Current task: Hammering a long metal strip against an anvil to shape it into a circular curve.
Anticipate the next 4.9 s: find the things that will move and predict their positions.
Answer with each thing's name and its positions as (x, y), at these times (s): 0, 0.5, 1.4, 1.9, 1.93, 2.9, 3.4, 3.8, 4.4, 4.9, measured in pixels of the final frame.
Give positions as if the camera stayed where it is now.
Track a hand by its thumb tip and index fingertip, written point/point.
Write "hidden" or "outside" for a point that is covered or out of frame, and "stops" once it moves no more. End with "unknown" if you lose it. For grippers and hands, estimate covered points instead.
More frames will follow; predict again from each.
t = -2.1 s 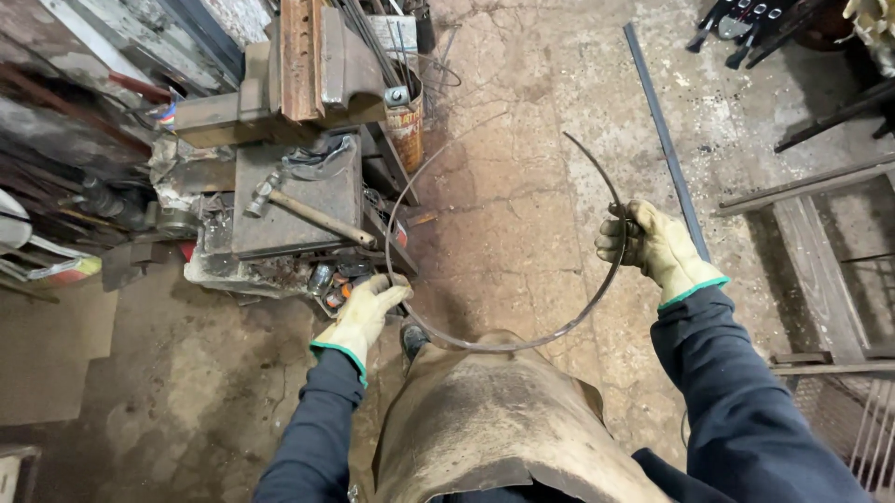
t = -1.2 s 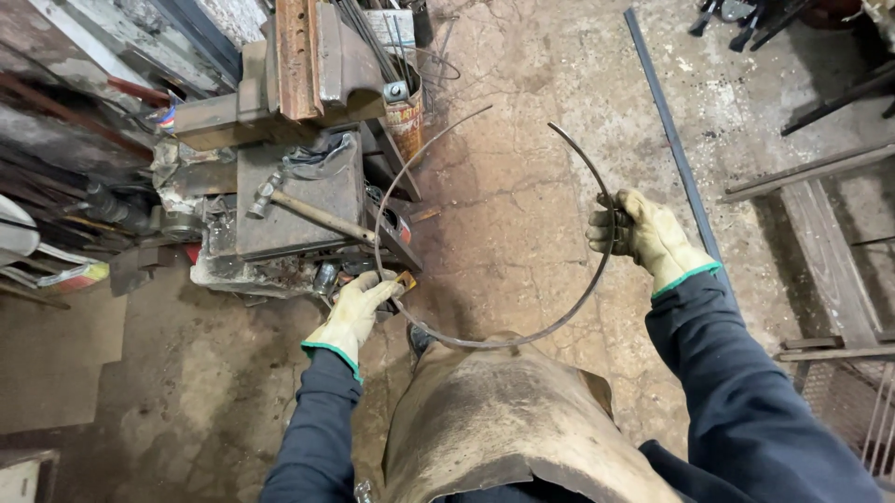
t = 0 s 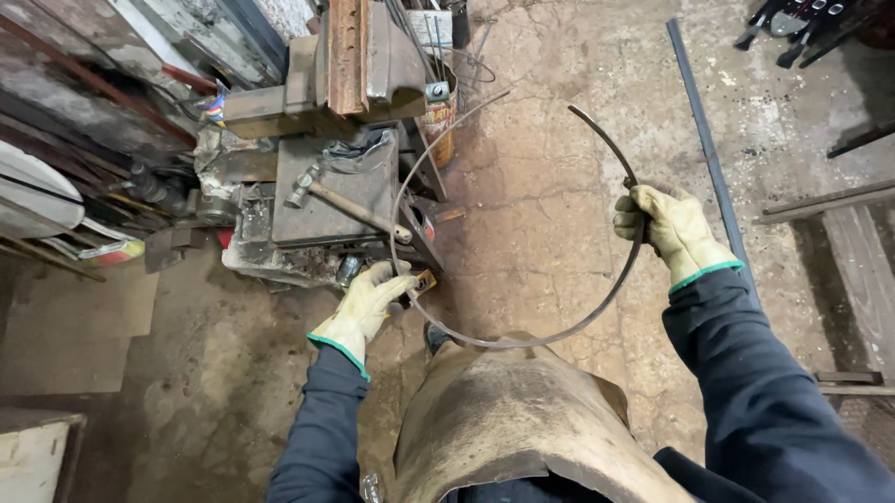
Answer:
curved metal strip: (496, 344) (543, 350) (539, 365) (541, 354) (541, 354) (530, 350) (449, 279) (354, 213) (185, 76) (145, 1)
left hand: (410, 281)/(409, 271) (439, 316)/(444, 310) (445, 334)/(453, 318) (445, 320)/(452, 306) (444, 320)/(451, 305) (435, 311)/(438, 303) (340, 234)/(348, 232) (238, 164)/(251, 161) outside outside
right hand: (640, 190)/(631, 187) (650, 164)/(638, 158) (681, 157)/(657, 170) (686, 155)/(658, 169) (685, 155)/(658, 169) (672, 149)/(644, 161) (588, 71)/(571, 70) outside (324, 212)/(357, 196) (344, 207)/(357, 195)

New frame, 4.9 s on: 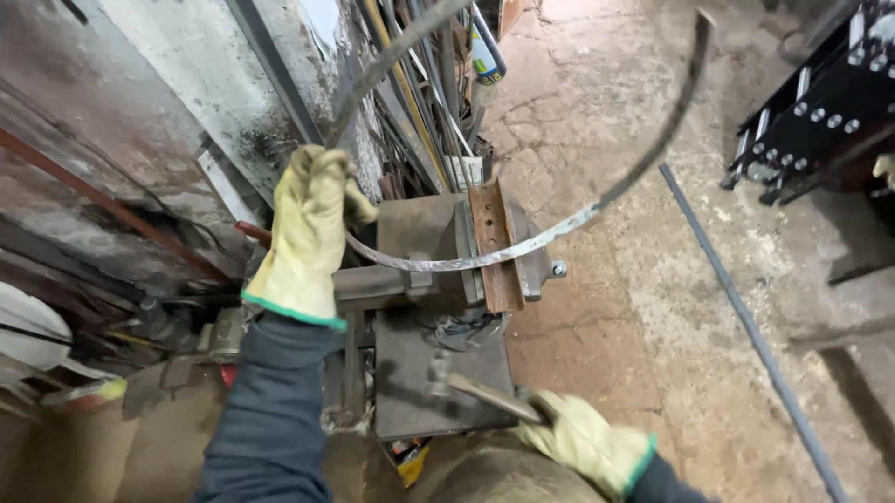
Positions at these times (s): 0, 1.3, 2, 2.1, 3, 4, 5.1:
curved metal strip: (399, 263) (371, 246) (385, 247) (381, 244) (409, 250) (452, 405) (684, 257)
wooden-handled ball-peen hammer: (489, 397) (530, 287) (527, 271) (532, 264) (521, 332) (469, 460) (469, 460)
left hand: (333, 163)/(347, 166) (327, 186)/(352, 196) (330, 191)/(361, 206) (322, 195)/(359, 205) (319, 194)/(363, 211) (319, 304)/(359, 340) (567, 391)/(577, 374)
right hand: (521, 428)/(527, 408) (546, 325)/(554, 316) (539, 310)/(548, 305) (540, 311)/(549, 310) (541, 363)/(547, 354) (601, 335)/(592, 315) (634, 462)/(651, 379)

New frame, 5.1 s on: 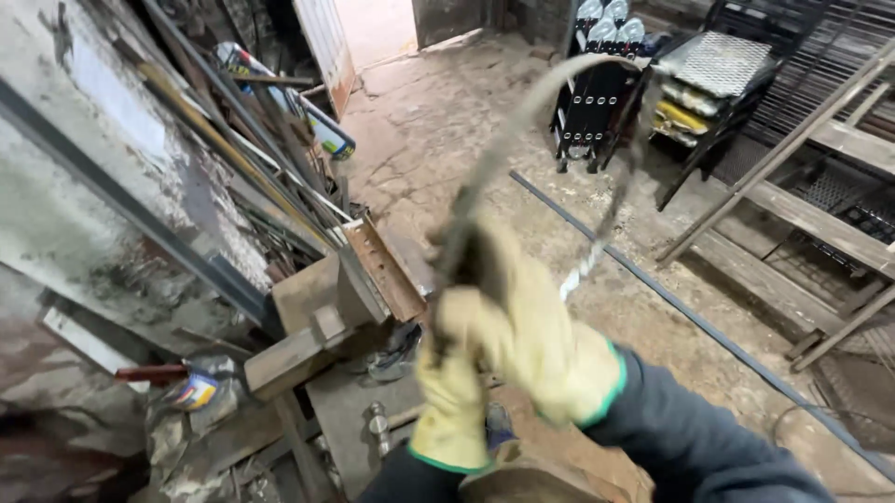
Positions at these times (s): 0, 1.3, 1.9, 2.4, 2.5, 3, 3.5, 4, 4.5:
curved metal strip: (475, 182) (286, 149) (273, 170) (272, 152) (276, 149) (284, 148) (290, 136) (295, 117) (312, 102)
wooden-handled ball-peen hammer: (408, 416) (448, 289) (425, 264) (411, 261) (420, 258) (418, 277) (439, 269) (431, 268) (428, 283)
left hand: (469, 330)/(474, 317) (211, 286)/(274, 277) (206, 266)/(263, 266) (202, 246)/(254, 253) (201, 245)/(252, 251) (209, 222)/(249, 235) (221, 212)/(257, 234) (223, 197)/(252, 214) (226, 200)/(251, 228)
right hand: (477, 298)/(467, 245) (450, 307)/(457, 299) (422, 279)/(430, 274) (409, 278)/(420, 278) (410, 274)/(418, 268) (416, 286)/(425, 275) (422, 281)/(430, 275) (422, 285)/(428, 279) (419, 291)/(433, 284)

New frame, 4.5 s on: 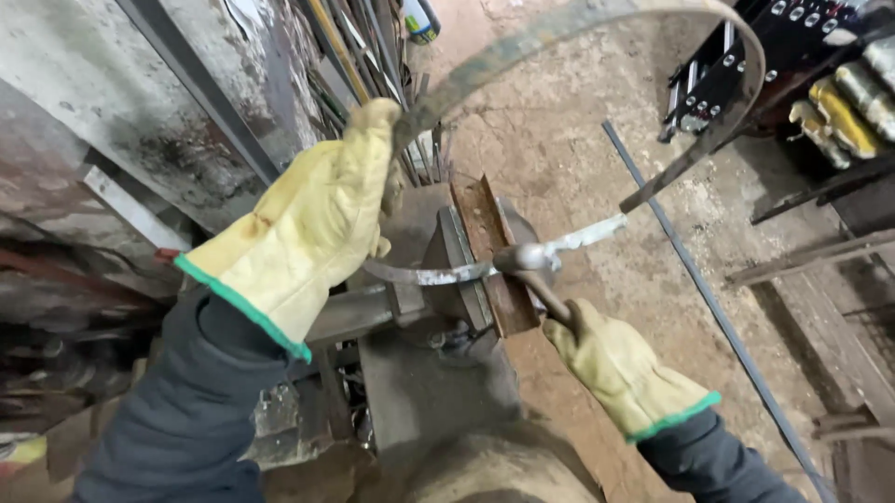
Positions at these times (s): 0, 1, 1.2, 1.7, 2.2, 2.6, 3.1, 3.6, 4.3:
curved metal strip: (538, 34) (553, 40) (556, 20) (318, 71) (263, 423) outside outside outside outside
wooden-handled ball-peen hammer: (551, 302) (565, 300) (585, 300) (505, 403) (500, 420) stops
left hand: (368, 159)/(376, 190) (341, 125)/(361, 155) (345, 112)/(367, 144) (224, 234)/(268, 228) (272, 488)/outside (452, 415)/(462, 407) (651, 451)/(643, 414) outside/(704, 476) outside
right hand: (555, 328)/(569, 320) (565, 320)/(573, 310) (576, 321)/(582, 308) (537, 436)/(551, 418) (625, 347)/(593, 335) (760, 389)/(722, 382) outside outside outside

